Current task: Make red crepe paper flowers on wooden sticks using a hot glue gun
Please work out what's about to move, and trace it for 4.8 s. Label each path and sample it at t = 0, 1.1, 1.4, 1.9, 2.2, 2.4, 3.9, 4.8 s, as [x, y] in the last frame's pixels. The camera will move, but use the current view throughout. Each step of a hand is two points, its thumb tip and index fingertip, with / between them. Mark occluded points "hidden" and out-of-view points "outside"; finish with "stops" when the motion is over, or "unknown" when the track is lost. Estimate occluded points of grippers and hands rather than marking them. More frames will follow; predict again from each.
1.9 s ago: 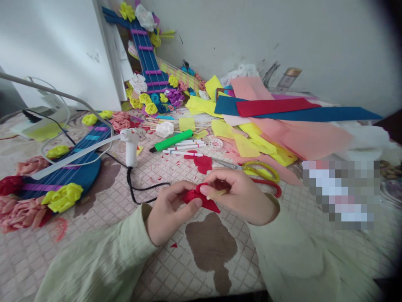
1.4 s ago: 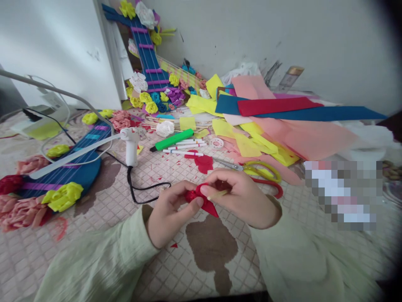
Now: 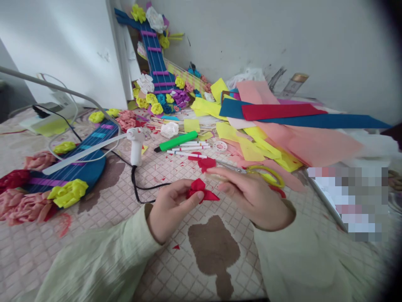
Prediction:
red crepe paper flower: [200, 190] [203, 197] [203, 198] [202, 194] [203, 197] stops
thin wooden stick: [221, 177] [227, 189] [228, 189] [230, 188] [230, 188] [230, 189] [226, 191] [225, 192]
right hand: [219, 182]/[207, 174] [210, 189]/[198, 187] [210, 189]/[197, 188] [209, 189]/[202, 189] [209, 188]/[201, 188] [209, 186]/[202, 188] [208, 189]/[204, 193] [207, 191]/[205, 194]

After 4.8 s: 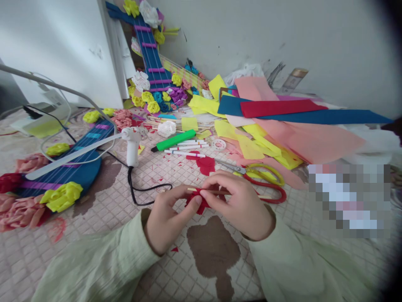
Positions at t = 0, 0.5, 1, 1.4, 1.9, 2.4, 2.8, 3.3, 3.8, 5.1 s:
red crepe paper flower: [200, 200] [202, 202] [198, 196] [197, 195] [198, 195] [203, 187] [208, 177] [211, 175] [213, 169] [213, 168]
thin wooden stick: [224, 193] [226, 198] [223, 193] [222, 191] [223, 193] [231, 186] [235, 175] [238, 170] [241, 169] [242, 173]
white hot glue gun: [132, 143] [132, 143] [132, 143] [132, 143] [132, 143] [132, 143] [132, 143] [130, 142] [161, 190] [185, 220]
left hand: [200, 198]/[205, 200] [197, 194]/[204, 196] [197, 196]/[201, 192] [198, 195]/[198, 195] [195, 189]/[198, 196] [191, 188]/[195, 179] [142, 176]/[143, 183] [141, 149]/[136, 152] [170, 196]/[169, 192] [170, 208]/[177, 207]
right hand: [205, 192]/[203, 195] [206, 193]/[200, 189] [205, 189]/[198, 189] [204, 187]/[200, 192] [203, 189]/[198, 192] [211, 180]/[205, 184] [218, 174]/[214, 178] [222, 169]/[216, 176] [224, 166]/[219, 172] [223, 168]/[217, 177]

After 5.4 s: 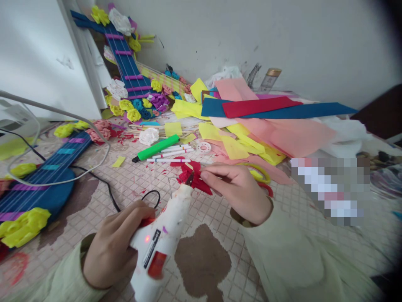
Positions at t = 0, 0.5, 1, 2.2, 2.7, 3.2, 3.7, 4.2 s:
thin wooden stick: [221, 178] [222, 178] [221, 178] [221, 178] [221, 178] [227, 174] [225, 167] [227, 169]
white hot glue gun: [161, 239] [164, 238] [165, 240] [165, 240] [165, 239] [145, 227] [118, 178] [106, 156]
left hand: [145, 225]/[155, 223] [146, 226]/[156, 225] [148, 226]/[158, 226] [148, 226]/[157, 228] [146, 226]/[157, 226] [144, 223]/[152, 204] unknown
right hand: [202, 175]/[197, 183] [200, 175]/[194, 178] [201, 174]/[195, 181] [201, 175]/[198, 186] [202, 174]/[201, 187] [205, 168]/[213, 185] [209, 162]/[218, 179] [209, 163]/[220, 180]

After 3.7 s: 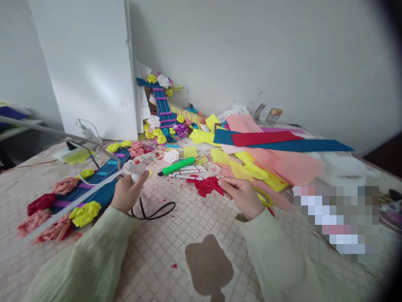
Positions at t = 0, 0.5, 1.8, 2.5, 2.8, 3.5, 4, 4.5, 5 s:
red crepe paper flower: [207, 186] [208, 188] [200, 205] [198, 207] [198, 207] [197, 206] [194, 205] stops
thin wooden stick: [231, 185] [232, 187] [222, 201] [221, 204] [219, 203] [218, 204] [216, 206] stops
white hot glue gun: [154, 185] [142, 168] stops
right hand: [219, 180]/[225, 194] [219, 181]/[227, 195] [205, 200]/[202, 206] [205, 202]/[201, 204] [205, 203]/[202, 203] [204, 205]/[202, 204] [202, 206]/[199, 203] [202, 204]/[199, 204] [203, 203]/[198, 204]

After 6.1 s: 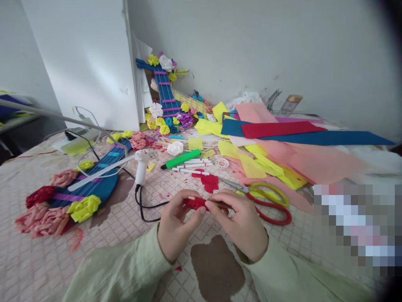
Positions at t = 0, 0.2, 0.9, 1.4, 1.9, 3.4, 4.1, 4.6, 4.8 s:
red crepe paper flower: [196, 203] [196, 202] [197, 199] [202, 200] [206, 205] [205, 218] [209, 227] [209, 229] [211, 225]
thin wooden stick: [224, 206] [225, 206] [231, 203] [236, 198] [229, 206] [231, 213] [228, 226] [228, 228] [229, 225]
left hand: [204, 207]/[201, 200] [205, 205]/[200, 199] [201, 201]/[197, 194] [202, 205]/[196, 194] [212, 215]/[207, 201] [211, 226]/[210, 217] [217, 244]/[209, 228] [213, 245]/[211, 231] [212, 236]/[211, 225]
right hand: [209, 202]/[207, 208] [209, 201]/[207, 206] [214, 199]/[207, 201] [212, 204]/[213, 193] [216, 207]/[211, 199] [215, 218]/[213, 218] [213, 228]/[220, 227] [212, 231]/[216, 229] [213, 228]/[217, 226]

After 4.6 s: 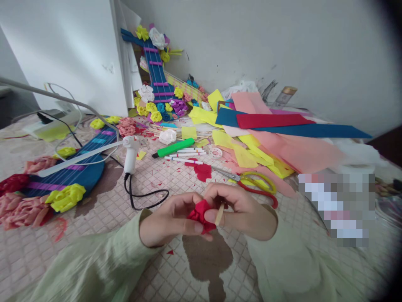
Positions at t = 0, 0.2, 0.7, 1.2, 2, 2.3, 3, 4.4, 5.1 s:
red crepe paper flower: [202, 215] [204, 211] [201, 208] [201, 209] [202, 208] [202, 208] [198, 191] [192, 186] [192, 186]
thin wooden stick: [220, 214] [221, 211] [224, 209] [224, 210] [226, 204] [226, 204] [240, 178] [230, 181] [236, 180]
left hand: [205, 230]/[203, 217] [204, 222]/[203, 211] [207, 225]/[202, 207] [208, 225]/[203, 208] [203, 208]/[205, 205] [203, 208]/[203, 204] [198, 198]/[195, 188] [191, 187]/[190, 182] [191, 189]/[190, 183]
right hand: [204, 217]/[208, 215] [206, 214]/[209, 212] [205, 208]/[208, 208] [206, 212]/[206, 206] [206, 202]/[207, 206] [206, 202]/[206, 206] [217, 190]/[210, 174] [220, 181]/[217, 185] [216, 182]/[218, 183]

